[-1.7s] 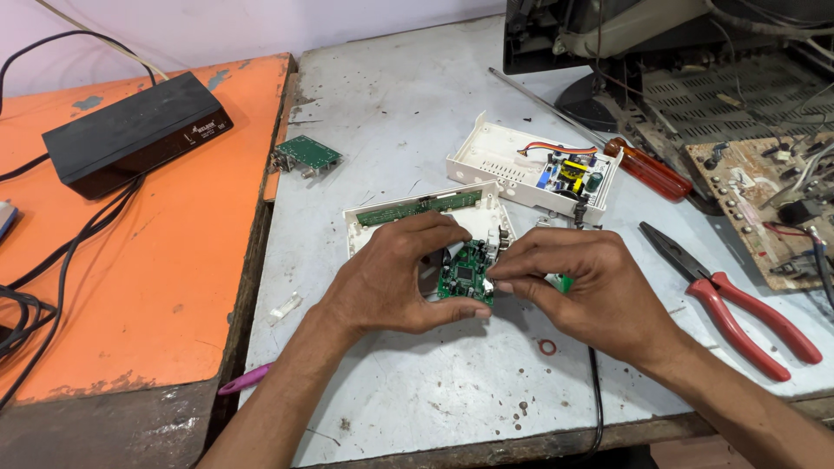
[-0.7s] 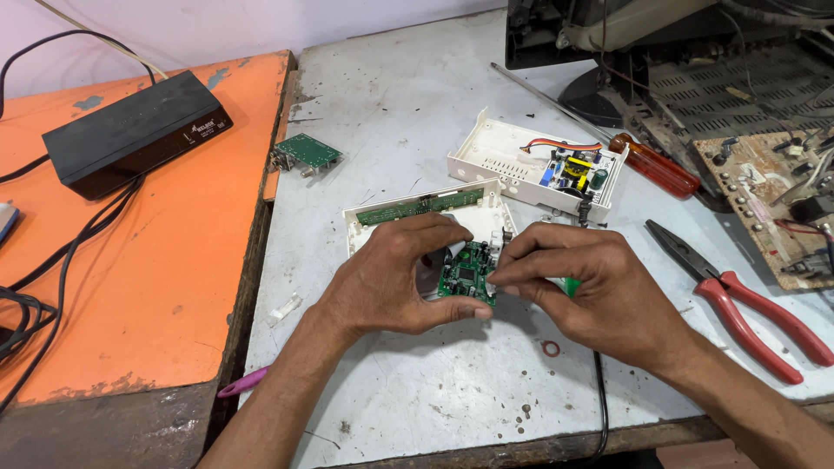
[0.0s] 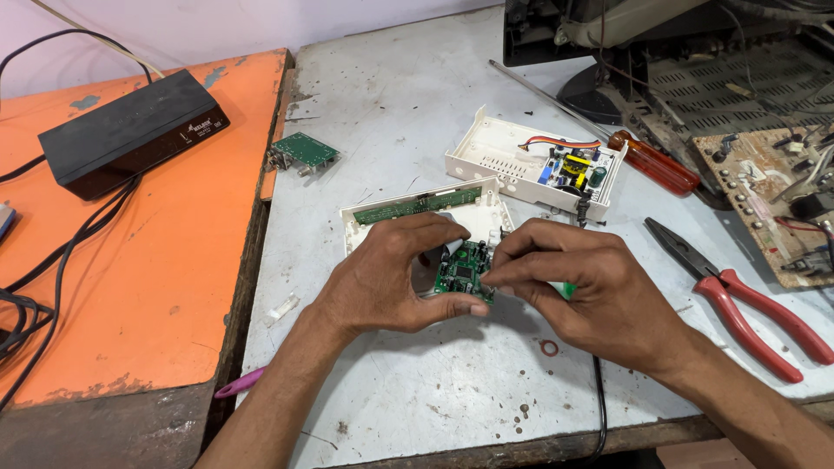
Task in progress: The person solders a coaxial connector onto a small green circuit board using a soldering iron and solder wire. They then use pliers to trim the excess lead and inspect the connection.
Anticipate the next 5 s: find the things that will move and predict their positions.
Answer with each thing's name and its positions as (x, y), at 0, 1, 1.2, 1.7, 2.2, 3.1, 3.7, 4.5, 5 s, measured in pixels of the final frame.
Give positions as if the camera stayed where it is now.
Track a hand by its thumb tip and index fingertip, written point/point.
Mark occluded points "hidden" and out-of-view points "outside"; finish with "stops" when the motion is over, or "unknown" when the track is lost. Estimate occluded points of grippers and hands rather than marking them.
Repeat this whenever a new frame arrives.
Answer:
small green circuit board with connectors: (465, 272) (470, 267) (472, 264) (472, 254) (477, 257) (483, 256) (485, 262) (505, 260) (513, 257)
metal coaxial connector: (487, 287) (494, 280) (496, 278) (498, 266) (504, 270) (513, 273) (520, 267) (529, 257) (528, 264)
left hand: (480, 323)/(461, 243) (487, 314)/(465, 240) (486, 311)/(467, 237) (487, 293)/(468, 229) (494, 300)/(469, 227) (502, 309)/(479, 226) (505, 315)/(480, 230) (508, 282)/(512, 244) (504, 284)/(505, 260)
right hand: (504, 299)/(486, 288) (516, 294)/(493, 279) (517, 293)/(497, 276) (512, 294)/(500, 261) (515, 291)/(511, 266) (519, 292)/(515, 263) (525, 300)/(518, 275) (527, 282)/(557, 234) (533, 285)/(536, 252)

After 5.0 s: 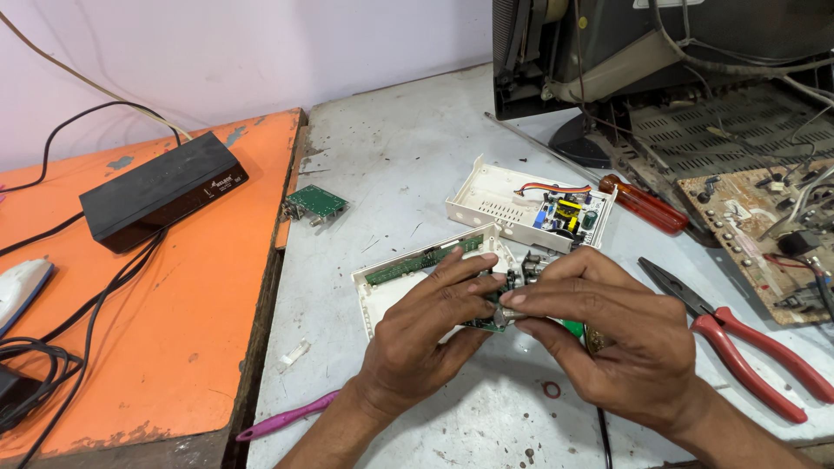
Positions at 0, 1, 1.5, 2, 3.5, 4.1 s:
small green circuit board with connectors: (499, 305) (497, 317) (500, 320) (500, 320) (493, 324) (489, 319)
metal coaxial connector: (512, 313) (504, 323) (505, 326) (505, 329) (507, 319) (507, 311)
left hand: (495, 330)/(492, 308) (494, 338)/(482, 321) (494, 336)/(485, 328) (496, 347)/(483, 334) (499, 339)/(495, 309) (503, 337)/(494, 304)
right hand: (519, 332)/(518, 301) (524, 337)/(514, 327) (523, 338)/(516, 322) (522, 346)/(518, 329) (522, 337)/(523, 317) (524, 333)/(520, 303)

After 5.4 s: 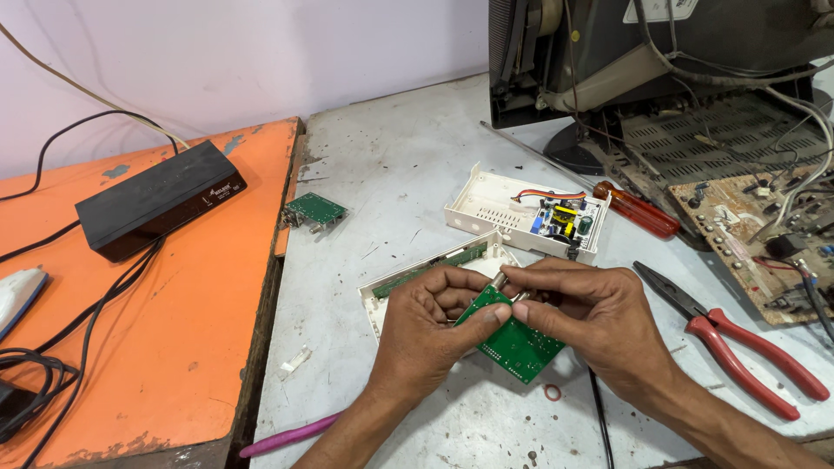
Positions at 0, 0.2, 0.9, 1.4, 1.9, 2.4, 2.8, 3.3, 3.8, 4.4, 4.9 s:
small green circuit board with connectors: (513, 336) (513, 336) (514, 337) (495, 314) (491, 318) (490, 320) (511, 317) (512, 320) (507, 324) (507, 326) (514, 324)
metal coaxial connector: (499, 280) (500, 281) (499, 288) (508, 307) (507, 312) (506, 313) (506, 299) stops
left hand: (501, 311)/(496, 285) (503, 312)/(502, 285) (503, 317)/(502, 295) (505, 324)/(503, 298) (501, 323)/(498, 299) (501, 326)/(497, 302) (489, 313)/(494, 300) (493, 312)/(501, 300) (492, 314)/(492, 308) stops
right hand: (523, 314)/(509, 277) (524, 312)/(510, 277) (522, 316)/(508, 284) (515, 322)/(506, 288) (511, 323)/(511, 294) (513, 323)/(508, 297) (509, 321)/(506, 287) (508, 321)/(508, 288) (506, 318)/(508, 289) (501, 318)/(506, 293) (508, 328)/(499, 296)

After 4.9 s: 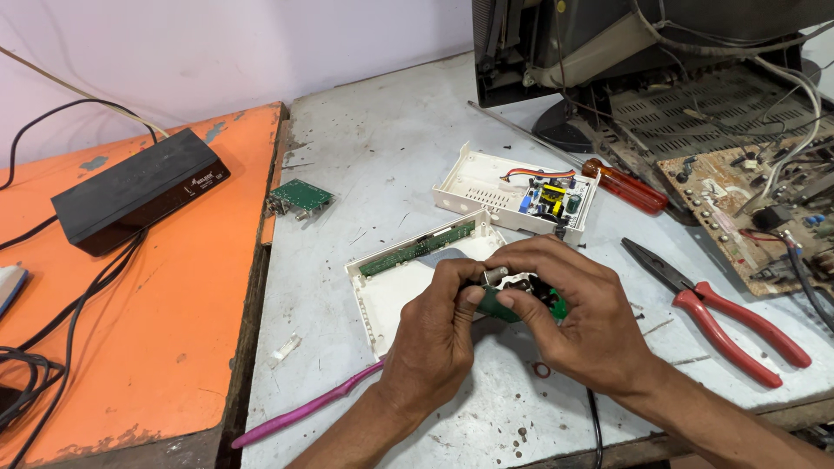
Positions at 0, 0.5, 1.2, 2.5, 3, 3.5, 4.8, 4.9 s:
small green circuit board with connectors: (506, 298) (502, 300) (502, 299) (490, 296) (495, 287) (483, 312) (487, 396) (486, 402)
metal coaxial connector: (495, 275) (496, 277) (495, 276) (492, 281) (501, 258) (499, 264) (516, 436) (514, 443)
left hand: (481, 290)/(482, 281) (482, 287)/(488, 285) (484, 290)/(489, 280) (478, 294)/(485, 279) (494, 296)/(490, 257) (484, 299)/(481, 267) (490, 424)/(508, 359) (488, 425)/(506, 365)
right hand: (500, 302)/(490, 271) (498, 297)/(498, 278) (497, 297)/(500, 280) (500, 295)/(498, 275) (506, 277)/(500, 259) (506, 279)/(492, 274) (588, 416)/(585, 389) (613, 421)/(614, 398)

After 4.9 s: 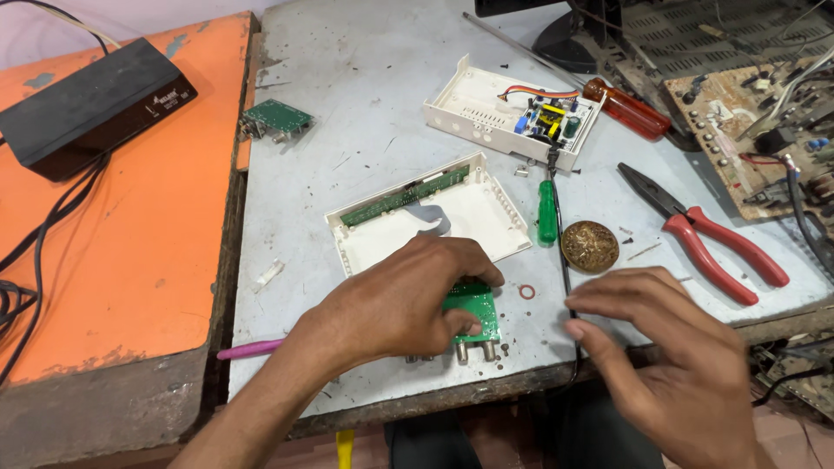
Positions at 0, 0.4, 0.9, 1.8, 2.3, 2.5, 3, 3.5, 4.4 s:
small green circuit board with connectors: (467, 317) (469, 325) (472, 335) (460, 355) (459, 354) stops
metal coaxial connector: (490, 352) (489, 357) (492, 367) (467, 397) (466, 397) (464, 395) (460, 397) stops
yellow soldering iron: (345, 449) (345, 449) outside outside outside outside (683, 401) (674, 397) (649, 376)
left hand: (467, 336)/(487, 284) (473, 334)/(490, 313) (474, 347)/(482, 336) (452, 402)/(460, 381) (455, 417)/(457, 386) (454, 415)/(452, 387) (450, 416)/(444, 392) (451, 415)/(444, 396) (448, 416)/(437, 395)
right hand: (583, 332)/(587, 312) outside outside outside/(605, 467) outside outside/(711, 467) (732, 386)/(713, 367) (718, 380)/(702, 366) (692, 356)/(687, 337)

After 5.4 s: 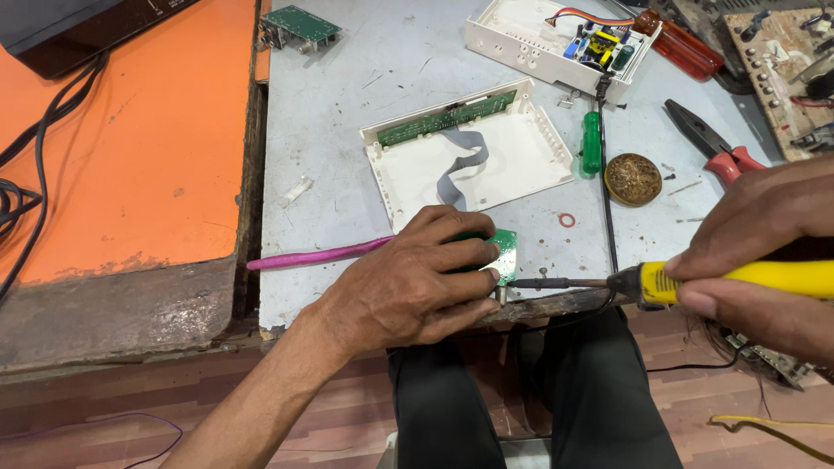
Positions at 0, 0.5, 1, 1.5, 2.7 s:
yellow soldering iron: (667, 283) (663, 281) (661, 274) (657, 282) (705, 299)
right hand: (690, 293)/(693, 270) (677, 293)/(676, 273) (674, 270)/(670, 262) (673, 281)/(663, 269) (742, 284)/(726, 284)

